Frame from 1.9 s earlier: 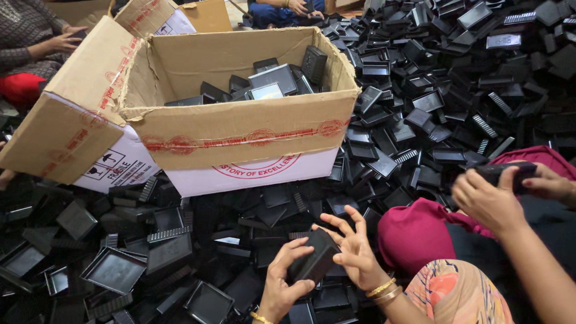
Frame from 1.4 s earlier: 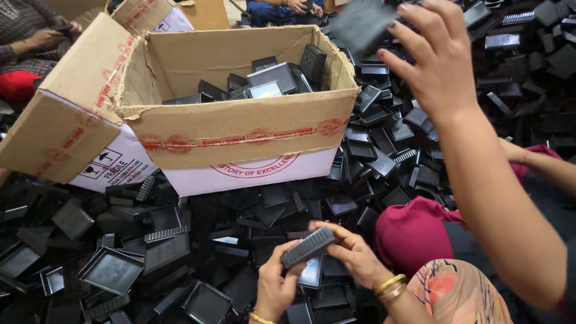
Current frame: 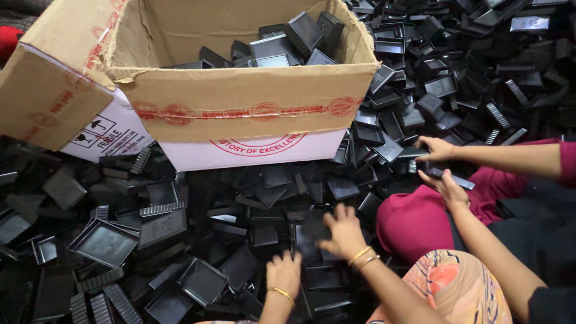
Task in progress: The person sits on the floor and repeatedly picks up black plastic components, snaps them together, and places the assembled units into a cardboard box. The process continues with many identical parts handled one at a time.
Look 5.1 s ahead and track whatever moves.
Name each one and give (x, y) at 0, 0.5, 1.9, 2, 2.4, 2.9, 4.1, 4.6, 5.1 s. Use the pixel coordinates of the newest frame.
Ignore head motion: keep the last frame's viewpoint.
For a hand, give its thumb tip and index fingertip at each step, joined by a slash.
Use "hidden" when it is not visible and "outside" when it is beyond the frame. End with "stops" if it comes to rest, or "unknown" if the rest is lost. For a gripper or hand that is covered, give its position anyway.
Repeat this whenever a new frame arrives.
black plastic case half: (317, 225) (347, 222) (337, 229) (338, 227) (339, 225) (343, 223) (330, 240) (315, 235) (314, 233)
black plastic case half: hidden hidden hidden hidden hidden hidden hidden (279, 219) (305, 236)
left hand: (295, 263)/(296, 249) (332, 317)/(330, 310) (256, 246)/(250, 213) (257, 248)/(249, 215) (250, 238)/(244, 223) (247, 218)/(245, 218) (253, 242)/(247, 227) (278, 235)/(271, 211) (301, 269)/(300, 238)
right hand: (317, 244)/(323, 215) (346, 222)/(360, 204) (324, 240)/(334, 211) (325, 239)/(335, 211) (323, 239)/(333, 211) (328, 234)/(336, 210) (331, 227)/(329, 216) (326, 235)/(318, 206) (322, 257)/(321, 200)

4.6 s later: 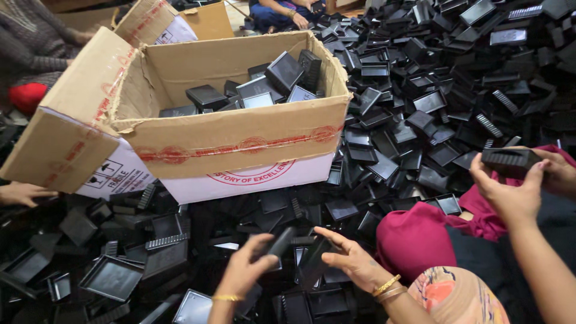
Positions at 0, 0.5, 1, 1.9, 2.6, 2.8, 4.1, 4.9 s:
black plastic case half: (277, 246) (301, 263) (303, 253) hidden hidden hidden hidden hidden
black plastic case half: hidden hidden hidden hidden (299, 249) (311, 265) (322, 257) (282, 98)
black plastic case half: hidden hidden hidden hidden hidden (275, 257) (317, 257) (281, 95)
left hand: (276, 262)/(270, 239) (299, 297)/(296, 265) (289, 276)/(282, 254) (263, 258)/(253, 242) (283, 264)/(264, 236) (281, 265)/(266, 238) (316, 288)/(301, 257) (276, 277)/(284, 248)
right hand: (324, 260)/(316, 231) (319, 284)/(316, 225) (323, 259)/(315, 233) (271, 231)/(278, 204) (315, 267)/(314, 256) (331, 281)/(328, 253) (336, 244)/(330, 225) (295, 230)/(289, 221)

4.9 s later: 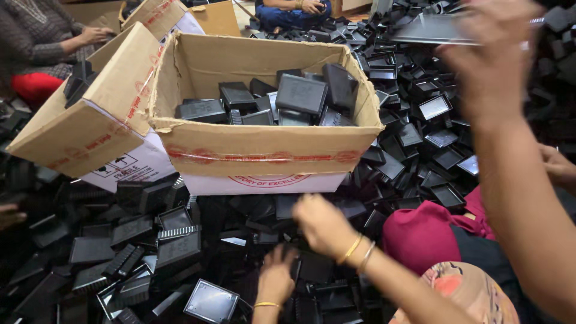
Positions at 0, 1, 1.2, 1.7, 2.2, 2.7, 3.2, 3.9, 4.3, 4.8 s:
black plastic case half: hidden (349, 254) (332, 265) (329, 258) (330, 261) (331, 250) (344, 115) (358, 109) stops
black plastic case half: hidden (276, 244) (298, 246) (322, 258) (325, 260) (329, 245) (344, 112) (358, 108) stops
left hand: (285, 272)/(293, 244) (287, 266)/(281, 253) (287, 244)/(292, 238) (334, 281)/(316, 237) (336, 286)/(326, 248) (321, 265)/(315, 246) (263, 267)/(251, 255) (277, 271)/(259, 236) (303, 265)/(287, 245) (302, 273)/(287, 252)
right hand: (309, 226)/(303, 217) (352, 270)/(358, 228) (343, 260)/(344, 224) (345, 258)/(339, 222) (343, 258)/(341, 223) (344, 250)/(337, 233) (315, 174)/(326, 154) (303, 323)/(303, 301) (323, 253)/(325, 237) (326, 270)/(323, 223)

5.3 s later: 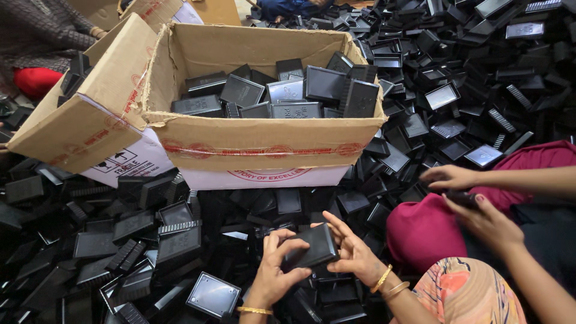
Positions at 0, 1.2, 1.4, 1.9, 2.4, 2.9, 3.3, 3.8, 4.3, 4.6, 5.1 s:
black plastic case half: (309, 248) (338, 64) (338, 64) (338, 64) (338, 64) hidden hidden hidden hidden hidden hidden
black plastic case half: (314, 249) (339, 64) (339, 64) (339, 64) (339, 64) hidden hidden hidden hidden hidden hidden
black plastic case half: hidden hidden hidden hidden (248, 256) (298, 260) (304, 256) (302, 257) (304, 243) (284, 75) hidden
black plastic case half: hidden hidden hidden hidden (317, 252) (305, 267) (309, 260) (307, 262) (306, 247) (287, 79) hidden
left hand: (308, 275)/(303, 247) (243, 284)/(226, 264) (235, 281)/(223, 267) (232, 302)/(219, 284) (256, 262)/(234, 262) (298, 275)/(285, 256) (307, 274)/(305, 249) (310, 286)/(307, 255) (292, 257)/(285, 240) (215, 238)/(194, 220) (206, 255)/(184, 232)
right hand: (333, 270)/(325, 213) (304, 260)/(306, 230) (314, 287)/(329, 262) (334, 243)/(335, 219) (308, 285)/(305, 273) (324, 272)/(320, 231) (323, 270)/(316, 230) (322, 267)/(315, 231) (319, 251)/(316, 233) (299, 134)/(314, 93) (326, 253)/(327, 231)

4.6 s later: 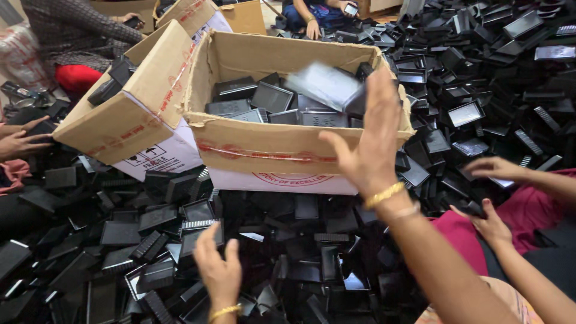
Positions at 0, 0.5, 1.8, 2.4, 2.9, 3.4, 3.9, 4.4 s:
black plastic case half: hidden (218, 240) (335, 262) (340, 248) (303, 69) hidden hidden hidden
black plastic case half: hidden (353, 240) (344, 257) (341, 253) (307, 68) hidden hidden hidden
black plastic case half: hidden hidden hidden hidden hidden (229, 239) (239, 246) (245, 233)
left hand: (236, 239)/(218, 220) (224, 254)/(204, 230) (351, 291)/(327, 246) (321, 269)/(319, 249) (226, 258)/(211, 249) (239, 249)/(227, 247) (242, 240)/(217, 228) (220, 242)/(239, 232)
right hand: (333, 143)/(353, 105) (341, 262)/(343, 241) (347, 283)/(346, 229) (352, 255)/(346, 236) (311, 182)/(308, 159) (344, 285)/(327, 255) (326, 287)/(313, 253) (303, 267)/(295, 256)

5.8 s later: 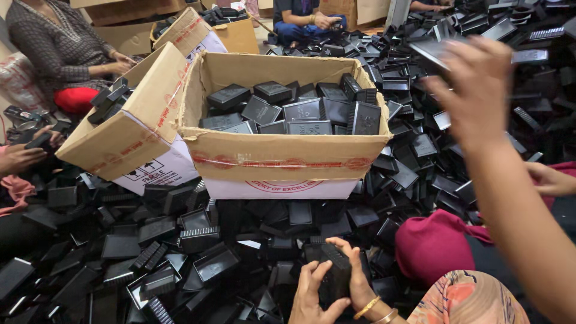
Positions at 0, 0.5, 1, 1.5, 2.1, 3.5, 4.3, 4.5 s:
black plastic case half: (326, 270) (332, 269) (315, 255) (316, 85) (316, 85) (316, 85) (316, 85) hidden
black plastic case half: (337, 267) (339, 266) (318, 259) (316, 87) (316, 87) (316, 87) (316, 87) hidden
black plastic case half: hidden hidden hidden hidden hidden (301, 274) (295, 157) (322, 75)
black plastic case half: hidden hidden hidden hidden hidden (310, 272) (297, 161) (324, 78)
left hand: (346, 303)/(327, 263) (349, 303)/(335, 262) (312, 276)/(305, 257) (227, 277)/(217, 266) (224, 280)/(221, 273) (308, 288)/(299, 259) (238, 251)/(223, 242) (223, 267)/(201, 265)
right hand: (360, 248)/(330, 240) (365, 248)/(337, 241) (332, 255)/(327, 241) (300, 218)/(299, 200) (295, 241)/(294, 212) (319, 289)/(317, 241) (321, 179)/(327, 156) (307, 181)/(310, 160)

